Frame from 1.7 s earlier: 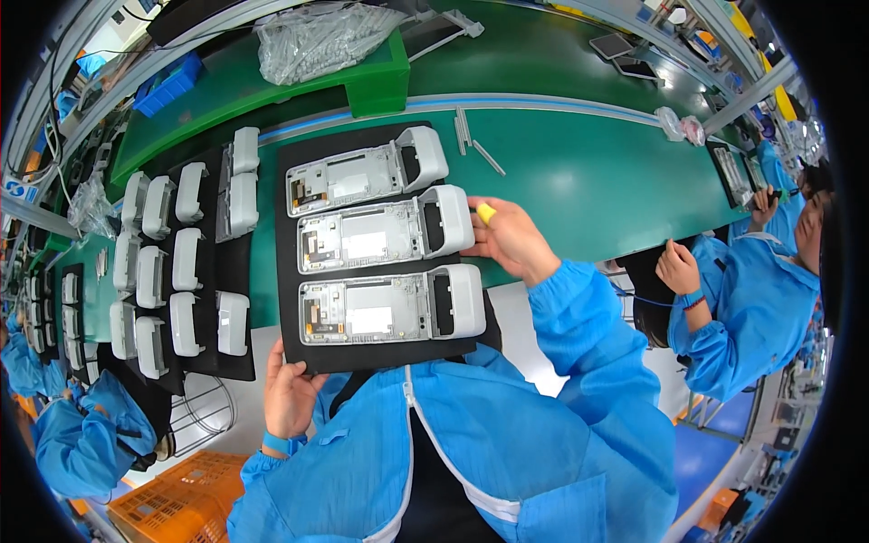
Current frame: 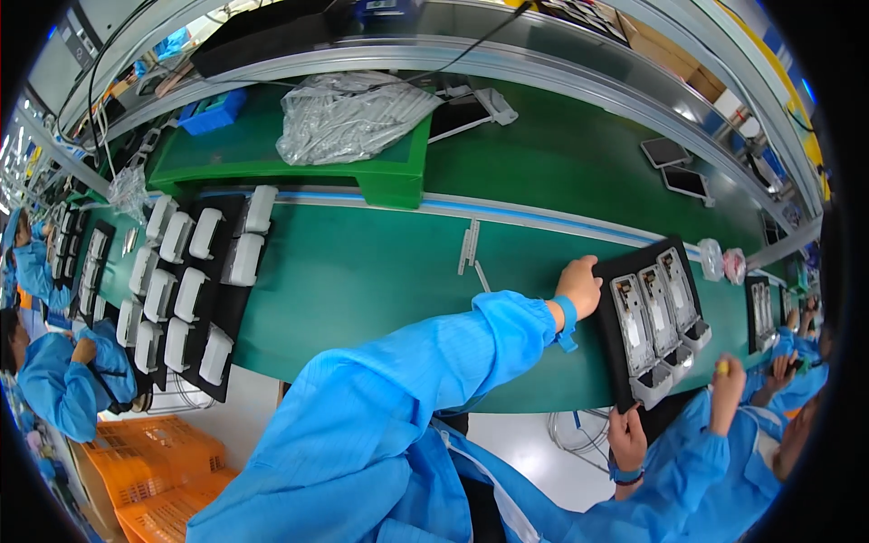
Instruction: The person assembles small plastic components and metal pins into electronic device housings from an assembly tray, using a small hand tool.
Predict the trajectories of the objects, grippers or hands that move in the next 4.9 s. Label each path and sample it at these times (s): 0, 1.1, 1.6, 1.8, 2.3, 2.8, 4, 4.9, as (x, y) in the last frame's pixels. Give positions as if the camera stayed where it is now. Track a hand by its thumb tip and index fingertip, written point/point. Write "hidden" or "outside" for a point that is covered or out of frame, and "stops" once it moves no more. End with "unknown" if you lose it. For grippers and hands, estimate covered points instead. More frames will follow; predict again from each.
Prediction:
black foam tray with three housings: (649, 323) (720, 346) stops
bunch of thin gray strips: hidden hidden hidden hidden (364, 54) (359, 113) (451, 256) hidden
clear plastic bag of gray strips: (350, 118) (360, 119) (377, 110) (368, 117) stops
left hand: (592, 279)/(587, 256) (351, 150)/(351, 139) (376, 146)/(326, 115) (375, 151)/(329, 112) (383, 156)/(340, 112) (378, 173)/(332, 118) (459, 300)/(443, 228) (162, 420)/(155, 404)
right hand: (641, 379)/(640, 365) (356, 117)/(379, 105) (360, 115)/(405, 81) (371, 108)/(387, 95) (359, 83)/(362, 52) (350, 80)/(356, 32) (481, 340)/(494, 306) (271, 241)/(259, 235)

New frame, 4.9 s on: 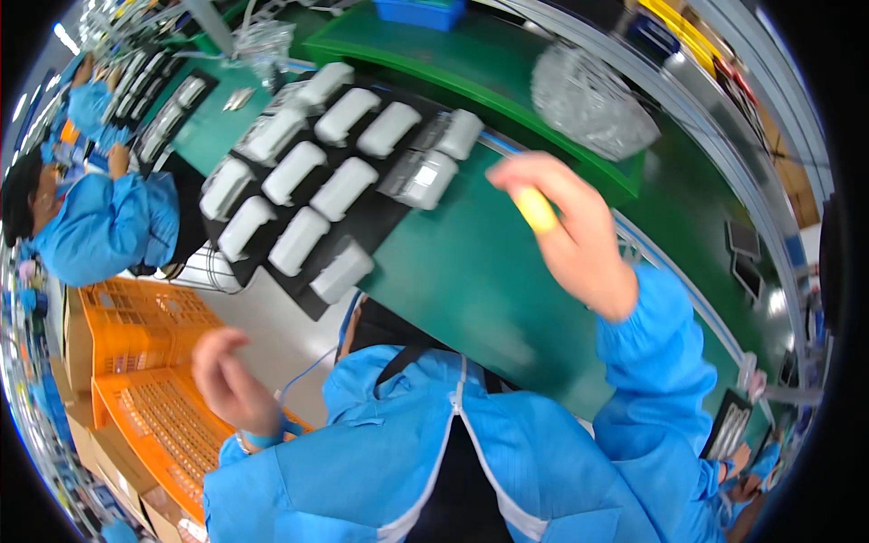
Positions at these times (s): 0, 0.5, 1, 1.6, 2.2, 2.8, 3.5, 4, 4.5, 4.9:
black foam tray with three housings: (265, 143) (273, 156) (282, 156) (238, 146) (422, 317) (465, 340) (479, 318) stops
gray plastic device housing: hidden (325, 102) (331, 102) (305, 70) (538, 188) (507, 285) (522, 270) stops
gray plastic device housing: hidden (290, 146) (299, 146) (265, 130) (486, 279) (486, 338) (497, 326) stops
gray plastic device housing: hidden (243, 196) (251, 192) (206, 190) (402, 389) (442, 387) (453, 381) stops
thin gray strip: hidden hidden hidden hidden hidden hidden (630, 305) (556, 326) (598, 322) (583, 300)
left hand: (237, 351)/(230, 328) (217, 223)/(231, 225) (220, 227)/(204, 214) (160, 231)/(150, 210) (315, 457)/(315, 389) (395, 413)/(400, 391) (335, 402)/(346, 395) (548, 318)/(554, 309) (556, 296)/(570, 257) (509, 293)/(543, 245)
right hand: (518, 191)/(503, 176) (353, 54)/(366, 53) (351, 70)/(370, 73) (342, 30)/(337, 31) (600, 184)/(587, 162) (609, 263)/(607, 255) (633, 330)/(634, 327) (578, 357)/(582, 350) (599, 324)/(597, 311) (588, 298)/(581, 296)

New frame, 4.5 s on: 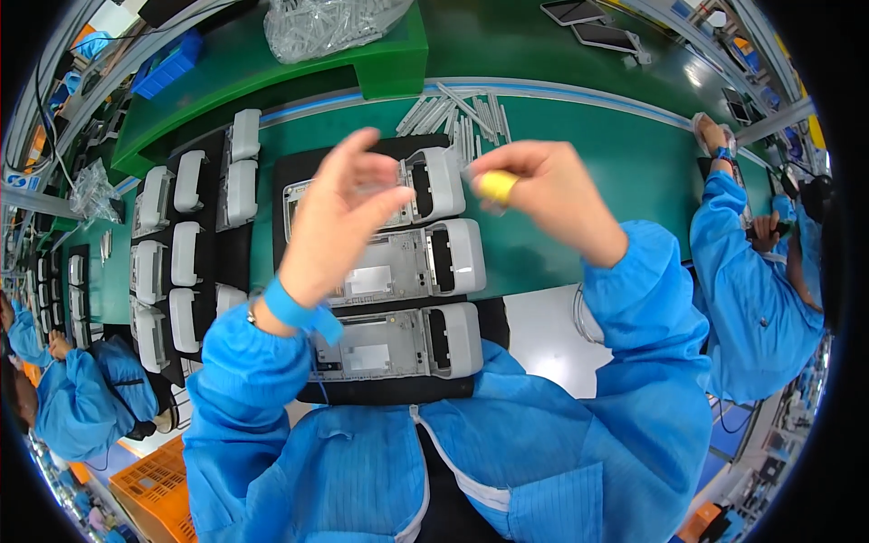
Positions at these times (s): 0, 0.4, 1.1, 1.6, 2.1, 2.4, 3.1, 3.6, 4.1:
thin gray strip: (478, 187) (463, 180) (407, 179) (410, 183) hidden hidden hidden hidden hidden
thin gray strip: hidden hidden hidden hidden (465, 105) (464, 101) (433, 197) (459, 253) (514, 213)
left hand: (402, 195)/(394, 150) (385, 226)/(382, 161) (385, 223)/(377, 137) (387, 227)/(382, 140) (384, 223)/(388, 142) (387, 220)/(392, 152) (427, 200)/(427, 174) (432, 318)/(451, 300) (385, 289)/(385, 230)
right hand: (478, 189)/(470, 178) (465, 174)/(460, 177) (432, 176)/(423, 177) (410, 180)/(411, 174) (486, 132)/(486, 124) (484, 123)/(481, 112) (453, 215)/(442, 203) (461, 238)/(449, 246) (513, 212)/(511, 204)

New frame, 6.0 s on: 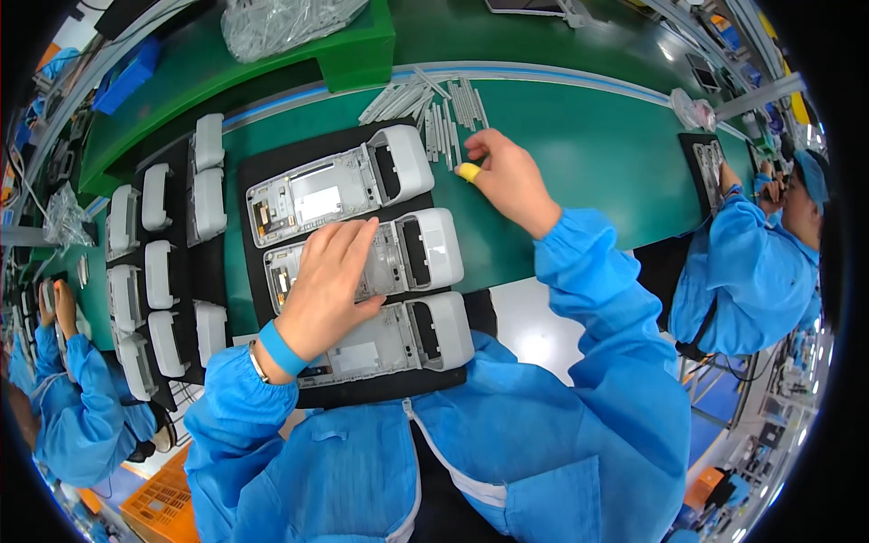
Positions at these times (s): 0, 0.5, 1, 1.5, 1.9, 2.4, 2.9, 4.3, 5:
black foam tray with three housings: (349, 265) (349, 265) (349, 265) (349, 265) (349, 265) (349, 265) (349, 265) (347, 278) (450, 258)
gray plastic device housing: (339, 187) (339, 187) (339, 187) (339, 187) (339, 187) (339, 187) (339, 187) (331, 181) (462, 136)
gray plastic device housing: (364, 262) (364, 262) (364, 262) (364, 262) (364, 262) (364, 262) (364, 262) (355, 262) (469, 239)
gray plastic device housing: (382, 341) (382, 341) (382, 341) (377, 337) (377, 336) (378, 341) (377, 342) (360, 328) (429, 320)
thin gray strip: (456, 147) (477, 170) (423, 285) (493, 294) (466, 315) (428, 337) (415, 343) hidden hidden
left hand: (369, 298)/(376, 222) (376, 271)/(369, 217) (404, 348)/(423, 331) (380, 388)/(377, 316) (371, 375)/(370, 309) (372, 377)/(372, 315) (372, 376)/(369, 315) (312, 392)/(316, 373) (344, 389)/(343, 356)
right hand: (473, 165)/(475, 149) (489, 196)/(480, 186) (434, 301)/(424, 295) (496, 295)/(492, 286) (462, 317)/(451, 310) (435, 343)/(420, 320) (421, 344)/(423, 329) (447, 205)/(430, 190) (547, 181)/(533, 164)

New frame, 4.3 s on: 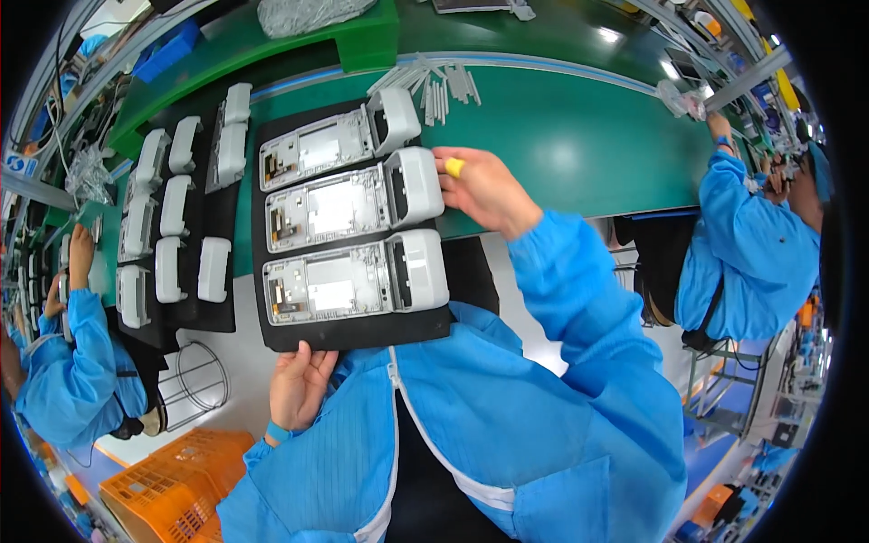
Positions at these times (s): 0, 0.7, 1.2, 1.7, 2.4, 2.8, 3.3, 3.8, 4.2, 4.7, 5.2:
black foam tray with three housings: (346, 220) (437, 186) (579, 140) (616, 126) hidden hidden hidden (702, 159) (702, 159) (702, 159) hidden
black foam tray with three housings: (139, 228) (139, 228) (139, 228) (139, 228) (160, 235) (157, 241) (144, 231) (361, 222) (340, 233) (347, 208) (347, 194)
gray plastic device housing: (339, 140) (451, 98) (630, 116) (653, 120) hidden hidden hidden hidden hidden hidden hidden
gray plastic device housing: (354, 202) (454, 171) (611, 139) (633, 128) hidden hidden hidden hidden hidden hidden hidden
gray plastic device housing: (356, 278) (420, 259) (570, 156) (607, 139) hidden hidden hidden hidden hidden hidden hidden
gray plastic device housing: hidden hidden hidden hidden (191, 159) (186, 157) (179, 108) (356, 132) (335, 159) (344, 141) (344, 125)
bunch of thin gray strips: (428, 83) (428, 83) (428, 83) (428, 83) (428, 83) (428, 83) (428, 83) (428, 83) (428, 83) (407, 80) (427, 79)
left hand: (302, 342)/(309, 324) (330, 313)/(334, 285) (524, 122)/(521, 116) (565, 104)/(552, 94) (137, 339)/(146, 344) (141, 327)/(138, 319) (120, 388)/(113, 351) (348, 357)/(355, 338) (343, 355)/(353, 347) (359, 334)/(377, 332) (329, 346)/(357, 347)
right hand: (439, 160)/(426, 153) (528, 138)/(516, 127) (651, 180)/(647, 167) (674, 199)/(670, 195) (151, 131)/(163, 126) (172, 127)/(175, 124) (175, 55)/(165, 58) (363, 89)/(343, 82) (402, 107)/(382, 84) (432, 107)/(421, 78) (440, 60)/(434, 59)

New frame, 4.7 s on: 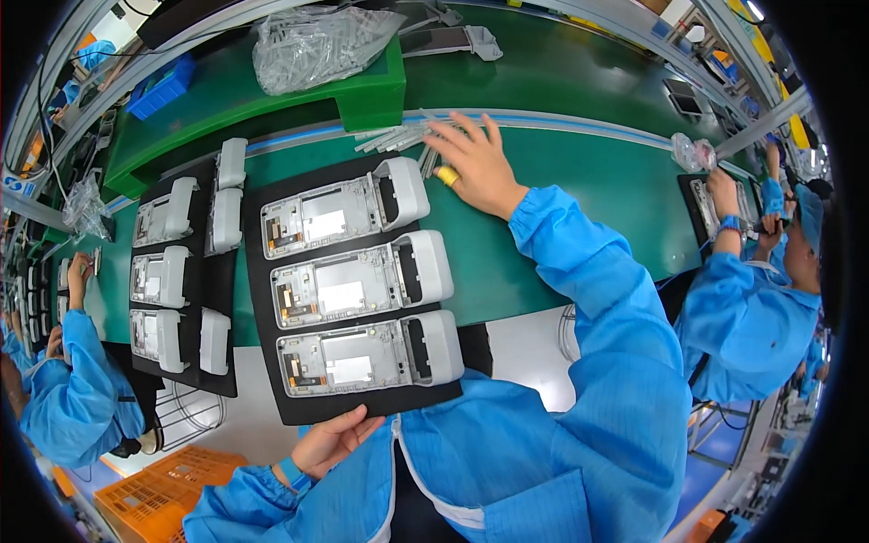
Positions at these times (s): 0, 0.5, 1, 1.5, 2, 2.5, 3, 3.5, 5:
bunch of thin gray strips: (414, 143) (437, 145) stops
thin gray strip: hidden (428, 113) (395, 255) (461, 168) (426, 182) (391, 195) (380, 199) hidden hidden
left hand: (359, 408)/(375, 403) (331, 432)/(356, 425) (362, 260)/(372, 252) (359, 231)/(354, 170) (348, 233)/(344, 161) (350, 235)/(344, 156) unknown
right hand: (439, 174)/(430, 142) (450, 112)/(445, 110) (431, 246)/(416, 240) (468, 182)/(466, 176) (423, 177)/(420, 183) (396, 188)/(390, 188) (378, 202)/(383, 192) (501, 154)/(502, 144) (433, 244)/(429, 233)

